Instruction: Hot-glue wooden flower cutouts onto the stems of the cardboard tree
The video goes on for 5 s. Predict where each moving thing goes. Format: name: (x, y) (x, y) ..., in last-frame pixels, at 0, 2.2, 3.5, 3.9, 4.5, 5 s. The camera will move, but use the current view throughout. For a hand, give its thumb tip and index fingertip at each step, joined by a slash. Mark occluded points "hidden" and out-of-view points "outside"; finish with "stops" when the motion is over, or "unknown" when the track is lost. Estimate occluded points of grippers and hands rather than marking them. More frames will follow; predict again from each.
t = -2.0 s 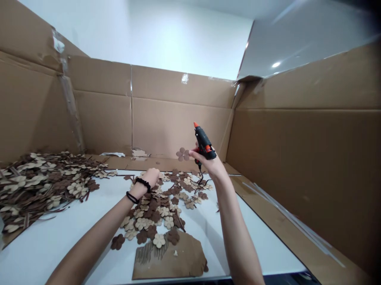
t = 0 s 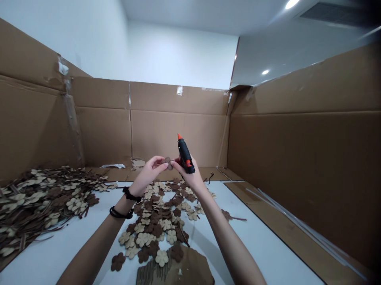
black hot glue gun with orange nozzle: (185, 154) (233, 144) (231, 144) (232, 143) (226, 143) (225, 144)
left hand: (169, 163)/(167, 162) (69, 234)/(96, 216) unknown
right hand: (172, 162)/(177, 160) (213, 148)/(222, 147) (211, 146)/(218, 148) (212, 147)/(217, 148) (207, 148)/(214, 147) (209, 146)/(214, 145)

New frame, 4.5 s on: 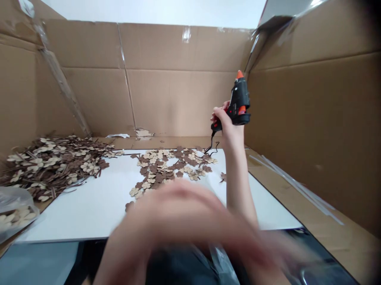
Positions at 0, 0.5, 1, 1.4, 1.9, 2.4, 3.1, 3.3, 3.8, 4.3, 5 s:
black hot glue gun with orange nozzle: (239, 101) (238, 102) (219, 110) (194, 125) (198, 127) (202, 127) (200, 116) (197, 116) (198, 116) (205, 113) (198, 116)
brown wooden flower cutout: hidden hidden (180, 145) (162, 118) (165, 120) (167, 124) (174, 132) (176, 133) (177, 134) (179, 128) (177, 125)
left hand: (177, 193)/(206, 193) (185, 156)/(182, 159) (182, 139)/(180, 142) (163, 113)/(168, 120) (161, 114)/(170, 124) (164, 119)/(165, 137) (171, 127)/(170, 138) stops
right hand: (215, 108)/(223, 108) (217, 105)/(223, 105) (211, 108)/(209, 123) (196, 117)/(195, 128) (203, 117)/(194, 126) (208, 117)/(203, 135) (184, 127)/(187, 126) (182, 129)/(187, 128) (182, 128)/(189, 127) (187, 123)/(193, 122) (184, 123)/(189, 122)

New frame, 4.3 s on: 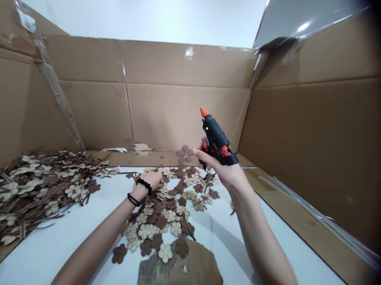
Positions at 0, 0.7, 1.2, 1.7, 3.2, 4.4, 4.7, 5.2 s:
black hot glue gun with orange nozzle: (217, 139) (207, 140) (204, 143) (202, 143) (249, 127) (218, 139) (217, 140) (206, 152)
brown wooden flower cutout: (185, 154) (182, 151) (177, 153) (178, 157) (96, 123) hidden hidden hidden
brown wooden flower cutout: hidden (174, 153) (177, 155) (178, 158) (96, 123) hidden hidden hidden
right hand: (195, 150)/(202, 148) (190, 149)/(195, 147) (186, 150)/(190, 151) (183, 153)/(190, 152) (223, 136)/(230, 134) (199, 143)/(203, 141) (201, 143)/(201, 149) (206, 143)/(202, 165)

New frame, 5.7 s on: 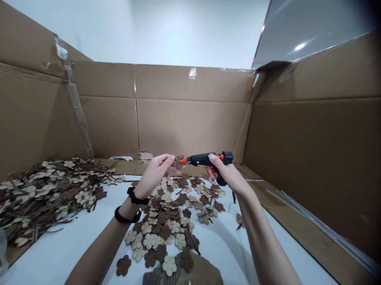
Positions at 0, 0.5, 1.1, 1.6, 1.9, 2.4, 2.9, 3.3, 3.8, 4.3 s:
black hot glue gun with orange nozzle: (208, 162) (212, 152) (212, 151) (213, 153) (217, 151) (224, 149) (211, 152) (207, 154) (202, 156) (204, 164)
brown wooden flower cutout: (179, 162) (182, 166) (188, 165) (189, 165) (192, 162) (197, 158) (190, 164) (188, 168) (184, 169) (179, 177)
brown wooden flower cutout: hidden hidden hidden hidden hidden (185, 169) (186, 167) (187, 170) (184, 170) (178, 178)
left hand: (177, 155)/(181, 162) (180, 160)/(182, 167) (177, 187)/(175, 190) (167, 196)/(168, 198) (168, 191)/(168, 193) (185, 171)/(180, 168) (186, 165)/(180, 169) (190, 170)/(181, 171) (188, 171)/(176, 168) (176, 180)/(172, 163)
right hand: (207, 153)/(210, 172) (197, 160)/(200, 160) (196, 163)/(201, 160) (194, 163)/(202, 158) unknown

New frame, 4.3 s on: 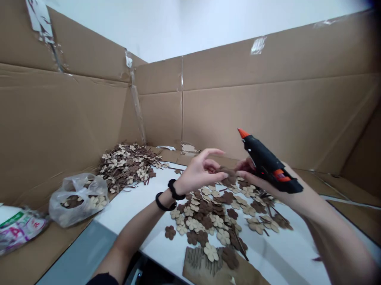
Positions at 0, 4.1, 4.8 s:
black hot glue gun with orange nozzle: (267, 163) outside outside
left hand: (226, 175)/(221, 157) (168, 149)/(169, 144) (240, 200)/(237, 196)
right hand: (238, 174)/(242, 170) (339, 165)/(375, 176) (366, 161)/outside

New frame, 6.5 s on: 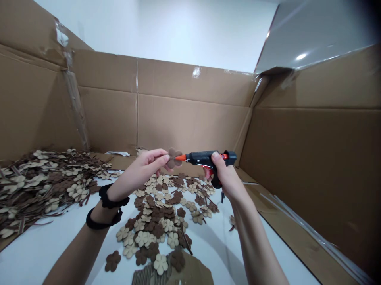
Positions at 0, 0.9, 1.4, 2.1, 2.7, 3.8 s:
black hot glue gun with orange nozzle: (208, 160) (214, 153) (217, 151) (224, 148) (234, 147) (206, 157)
brown wooden flower cutout: (174, 158) (183, 168) (188, 166) (192, 161) (200, 153) (184, 172)
left hand: (172, 156)/(177, 162) (182, 165)/(181, 174) (182, 163)/(180, 176) (179, 200)/(178, 197) (187, 178)/(180, 179) (185, 169)/(176, 171)
right hand: (212, 151)/(208, 176) (193, 163)/(198, 164) (196, 163)/(204, 161) (202, 159)/(210, 157) (210, 153)/(216, 152) (190, 171)/(194, 166)

